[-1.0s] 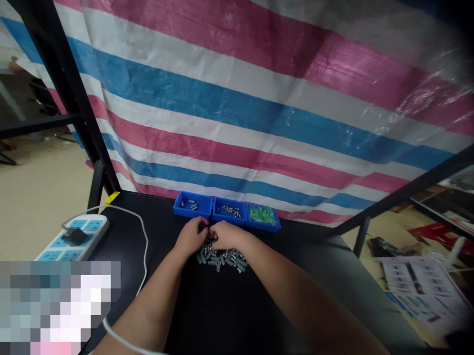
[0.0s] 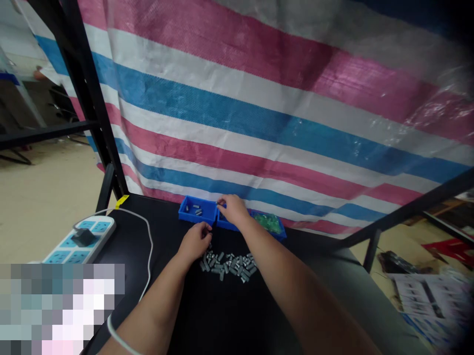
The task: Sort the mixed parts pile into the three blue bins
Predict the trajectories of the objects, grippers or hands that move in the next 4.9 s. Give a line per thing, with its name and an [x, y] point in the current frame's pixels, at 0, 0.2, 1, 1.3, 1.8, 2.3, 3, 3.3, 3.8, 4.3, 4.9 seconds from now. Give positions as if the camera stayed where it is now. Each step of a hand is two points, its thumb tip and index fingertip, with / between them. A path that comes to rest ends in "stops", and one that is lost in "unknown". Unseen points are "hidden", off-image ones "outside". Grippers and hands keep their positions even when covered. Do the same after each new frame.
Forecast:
small bunch of silver metal parts: hidden hidden [221, 250] [227, 254] [232, 214] hidden hidden hidden hidden hidden hidden
small bunch of silver metal parts: hidden hidden hidden hidden hidden hidden [237, 253] [241, 248] [232, 251] [216, 205] hidden
right hand: [219, 207]/[217, 204] [208, 208]/[208, 203] [225, 255]/[223, 252] [230, 258]/[227, 255] [233, 216]/[232, 213] [217, 215]/[217, 214] [242, 259]/[235, 256] [242, 252]/[237, 253] [239, 257]/[232, 254] [215, 207]/[213, 204] [231, 251]/[226, 245]

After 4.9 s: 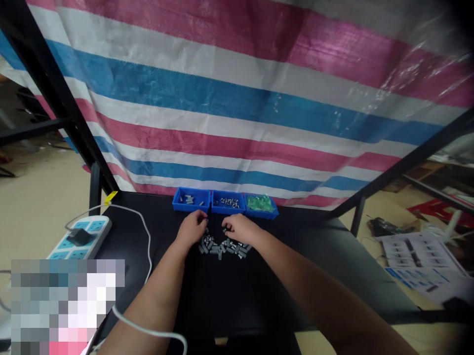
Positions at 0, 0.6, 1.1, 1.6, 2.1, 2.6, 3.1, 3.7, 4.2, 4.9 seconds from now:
small silver metal part: [225, 230] [206, 220] [213, 204] [203, 196] hidden hidden hidden hidden hidden hidden
small bunch of silver metal parts: hidden hidden hidden hidden hidden hidden hidden hidden [240, 235] [250, 231]
right hand: [228, 234]/[223, 229] [210, 222]/[205, 222] [215, 207]/[211, 205] [207, 196]/[207, 192] [238, 221]/[232, 218] [242, 229]/[240, 228] [226, 228]/[224, 227] [207, 194]/[207, 191] [240, 232]/[238, 229] [254, 229]/[252, 232]

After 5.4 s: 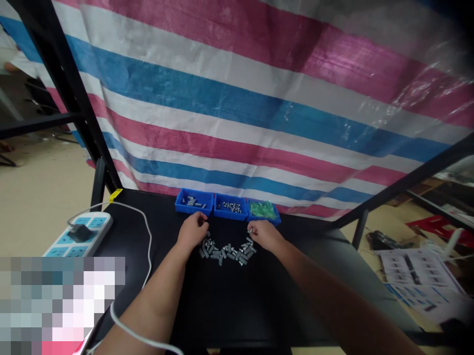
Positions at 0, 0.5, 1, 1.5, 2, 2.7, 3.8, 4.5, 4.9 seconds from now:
small bunch of silver metal parts: [250, 233] [228, 202] hidden hidden hidden hidden hidden hidden hidden
small bunch of silver metal parts: hidden hidden hidden [249, 239] [249, 218] [216, 200] hidden hidden hidden
right hand: [253, 234]/[249, 232] [228, 202]/[225, 193] [234, 215]/[230, 212] [252, 241]/[246, 238] [248, 221]/[246, 218] [215, 201]/[213, 200] [242, 215]/[237, 212] [226, 216]/[221, 214] [251, 259]/[241, 239]

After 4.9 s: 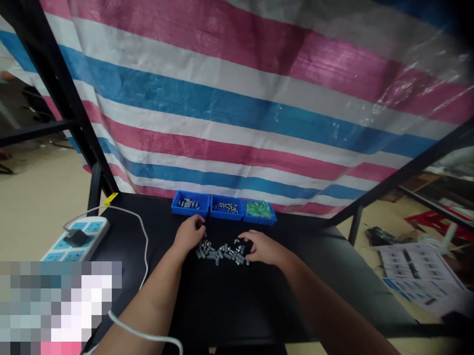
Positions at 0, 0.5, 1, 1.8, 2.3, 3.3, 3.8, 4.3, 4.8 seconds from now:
small bunch of silver metal parts: [246, 252] [254, 245] [249, 238] [236, 204] [210, 198] hidden hidden hidden hidden
small bunch of silver metal parts: hidden hidden hidden hidden hidden [245, 245] [226, 200] hidden hidden
right hand: [248, 258]/[238, 239] [253, 246]/[251, 240] [249, 239]/[248, 239] [237, 208]/[234, 205] [207, 203]/[207, 199] [247, 248]/[244, 247] [224, 202]/[223, 199] [221, 212]/[219, 212] [236, 239]/[233, 239]

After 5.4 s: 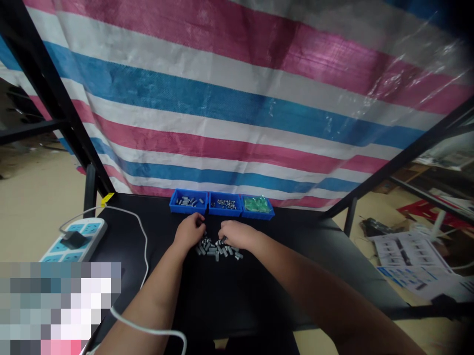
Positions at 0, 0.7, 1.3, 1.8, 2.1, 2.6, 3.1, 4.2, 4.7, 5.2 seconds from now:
small bunch of silver metal parts: [221, 240] [217, 196] hidden hidden hidden hidden hidden hidden hidden hidden
small bunch of silver metal parts: hidden hidden hidden [236, 242] [235, 249] [239, 242] [221, 199] hidden hidden hidden
small bunch of silver metal parts: hidden hidden hidden hidden hidden hidden hidden [237, 255] [233, 258] [227, 252]
right hand: [227, 241]/[221, 243] [216, 198]/[215, 196] [233, 229]/[226, 224] [239, 244]/[233, 240] [237, 250]/[233, 251] [240, 245]/[237, 247] [218, 201]/[219, 197] [240, 259]/[234, 257] [237, 263]/[231, 260] [230, 253]/[223, 255]

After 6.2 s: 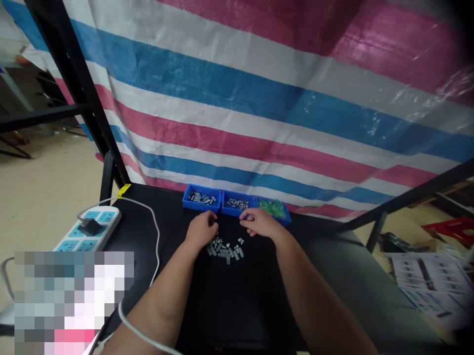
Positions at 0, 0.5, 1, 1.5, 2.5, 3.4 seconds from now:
small bunch of silver metal parts: hidden [241, 240] [242, 251] [243, 207] hidden hidden
right hand: [240, 223]/[239, 221] [243, 242]/[242, 239] [245, 259]/[238, 250] [241, 211]/[241, 203] [239, 235]/[240, 233] [234, 255]/[231, 255]

